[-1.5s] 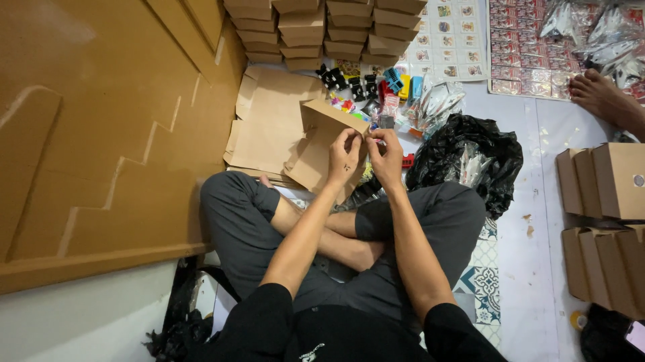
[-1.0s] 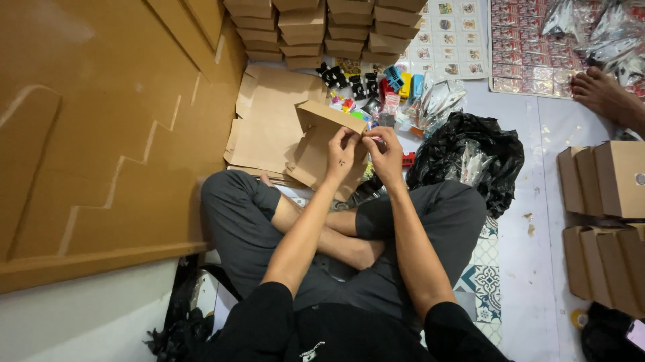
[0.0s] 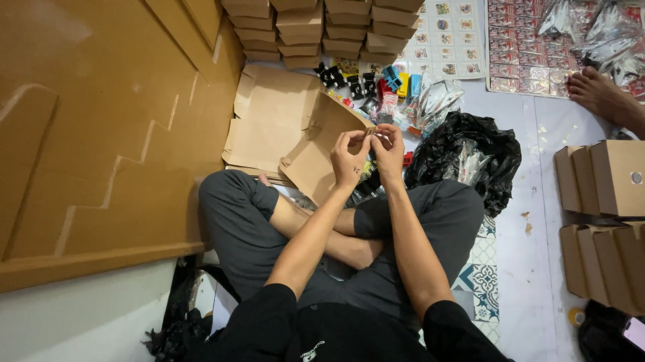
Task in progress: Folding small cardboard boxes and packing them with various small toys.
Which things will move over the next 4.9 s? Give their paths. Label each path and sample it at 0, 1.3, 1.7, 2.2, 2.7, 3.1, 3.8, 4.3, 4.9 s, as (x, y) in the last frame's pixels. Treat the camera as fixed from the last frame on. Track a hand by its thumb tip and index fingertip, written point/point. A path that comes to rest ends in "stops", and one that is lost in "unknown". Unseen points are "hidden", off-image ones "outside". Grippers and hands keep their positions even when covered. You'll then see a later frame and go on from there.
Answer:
brown cardboard box: (324, 144) (353, 131) (344, 148) (346, 146) (351, 158) stops
left hand: (371, 137)/(364, 135) (335, 110)/(325, 93) (313, 116)/(302, 98) (327, 124)/(314, 108) (344, 148)/(340, 117) (345, 147)/(345, 134) (337, 139)/(336, 137) stops
right hand: (371, 136)/(380, 124) (413, 120)/(408, 114) (395, 108)/(390, 100) (335, 143)/(338, 119) (349, 134)/(351, 125) (357, 132)/(363, 124) (344, 143)/(344, 134) (344, 141)/(359, 133) (343, 143)/(347, 138)

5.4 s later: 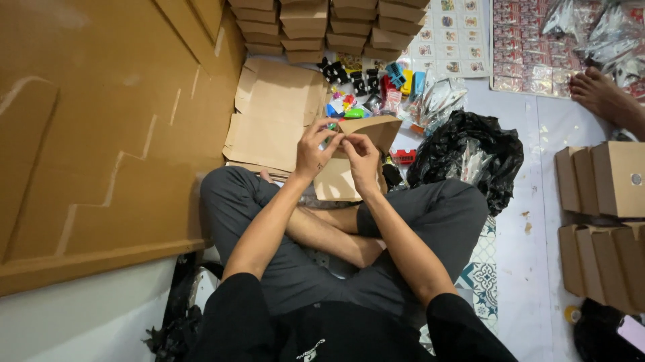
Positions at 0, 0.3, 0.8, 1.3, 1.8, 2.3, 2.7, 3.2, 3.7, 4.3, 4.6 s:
brown cardboard box: (352, 156) (353, 156) (359, 156) (367, 152) (366, 151) (369, 152) (380, 149) (371, 144) (326, 121) (350, 131) (360, 117)
left hand: (344, 134)/(338, 137) (344, 134)/(341, 134) (348, 134)/(346, 134) (362, 122)/(367, 123) (369, 126)/(366, 119) (372, 121)/(374, 120) (370, 120)/(382, 114) (332, 109)/(345, 109) (256, 110)/(269, 106) (342, 130)/(340, 127) (371, 156)/(370, 149)
right hand: (344, 142)/(347, 137) (346, 139)/(350, 134) (353, 136)/(356, 133) (376, 127)/(379, 121) (375, 126)/(378, 120) (379, 126)/(383, 121) (373, 129)/(375, 128) (389, 121)/(377, 121) (391, 143)/(390, 127) (401, 128)/(405, 121) (415, 120)/(417, 114)

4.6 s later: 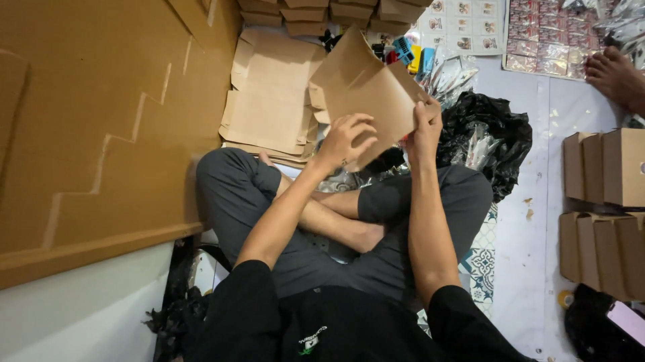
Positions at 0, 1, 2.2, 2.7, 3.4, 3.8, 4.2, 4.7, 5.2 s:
brown cardboard box: (365, 98) (336, 89) (331, 91) (331, 89) (337, 90) (335, 91) (330, 89) stops
left hand: (376, 139)/(374, 133) (363, 125)/(363, 116) (361, 131)/(357, 131) (359, 130)/(355, 135) (359, 125)/(359, 130) (361, 131)/(363, 125) (358, 130)/(358, 121) (361, 130)/(359, 124) (364, 126)/(362, 123)
right hand: (423, 102)/(425, 95) (374, 118)/(375, 123) (361, 132)/(368, 130) (360, 132)/(367, 132) (364, 128)/(369, 129) (360, 128)/(367, 131) (362, 125)/(366, 127) (362, 130)/(364, 127) (364, 124)/(365, 124)

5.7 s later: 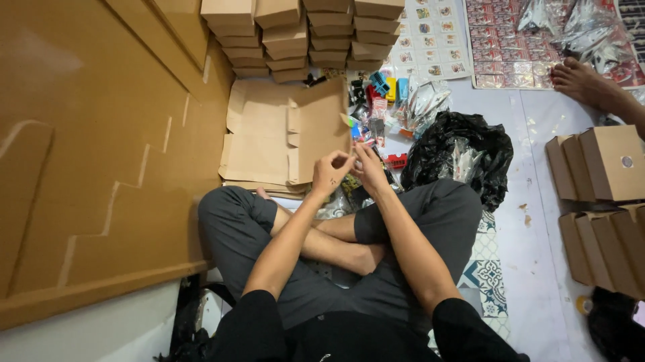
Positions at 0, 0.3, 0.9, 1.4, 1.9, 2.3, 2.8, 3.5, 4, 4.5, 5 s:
brown cardboard box: (319, 125) (331, 125) (340, 121) (347, 129) (342, 134) (337, 138) (338, 126) (340, 123) (346, 117) (348, 115) (351, 113)
left hand: (356, 159)/(351, 159) (357, 167)/(349, 164) (355, 171)/(356, 164) (307, 143)/(294, 139) (304, 131)/(291, 124) (305, 130)/(300, 128) (320, 141)/(312, 125) (321, 142)/(311, 130) (337, 142)/(325, 132) (340, 150)/(334, 140) (345, 155)/(335, 152)
right hand: (356, 145)/(355, 144) (357, 143)/(360, 137) (363, 140)/(381, 131) (362, 143)/(373, 135) (376, 139)/(373, 140) (364, 142)/(387, 120) (321, 168)/(325, 160) (327, 168)/(324, 159) (340, 160)/(334, 155) (343, 157)/(348, 144) (345, 156)/(346, 149)

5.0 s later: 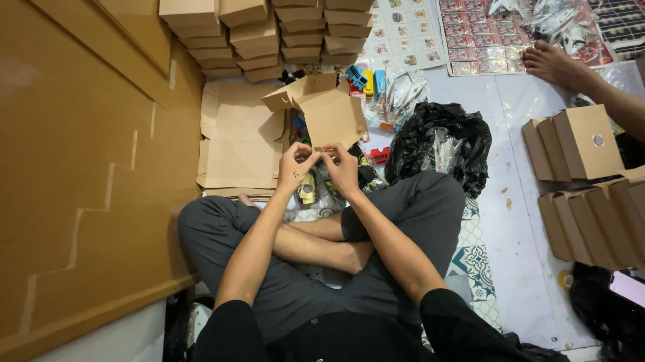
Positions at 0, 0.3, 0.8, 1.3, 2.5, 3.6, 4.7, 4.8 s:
left hand: (322, 155)/(312, 152) (317, 154)/(310, 152) (316, 154)/(305, 141) (320, 155)/(312, 153) (305, 141)/(301, 138) (316, 149)/(312, 146) (311, 144)/(307, 135) (311, 145)/(307, 134)
right hand: (322, 155)/(322, 148) (320, 157)/(321, 150) (319, 155)/(321, 149) (315, 156)/(320, 151) (312, 147)/(311, 138) (317, 152)/(319, 146) (312, 153)/(312, 144) (313, 151)/(312, 144)

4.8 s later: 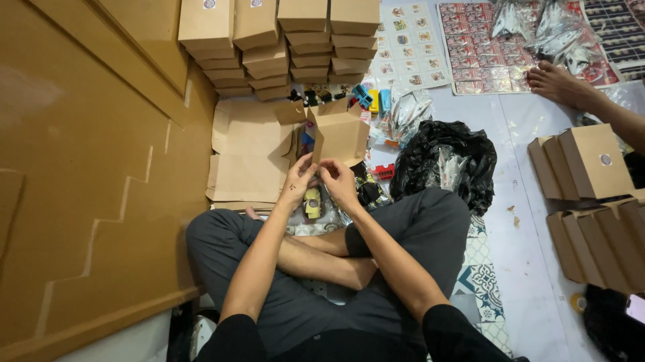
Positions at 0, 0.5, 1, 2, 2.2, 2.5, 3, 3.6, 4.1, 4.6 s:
brown cardboard box: (332, 131) (332, 131) (333, 125) (321, 121) (327, 120) (327, 120) (314, 124) (301, 126) (298, 129) (298, 134)
left hand: (317, 163)/(313, 152) (319, 165)/(317, 154) (319, 166)/(316, 154) (322, 166)/(312, 156) (319, 164)/(310, 153) (326, 170)/(318, 174) (318, 170)/(323, 166) (315, 160)/(316, 158) (329, 163)/(321, 165) (337, 159)/(328, 159)
right hand: (319, 170)/(318, 163) (321, 171)/(319, 164) (321, 173)/(319, 164) (319, 174)/(316, 167) (316, 173)/(315, 166) (330, 162)/(327, 164) (326, 164)/(324, 168) (316, 167)/(345, 132) (312, 179)/(314, 163) (312, 176)/(320, 161)

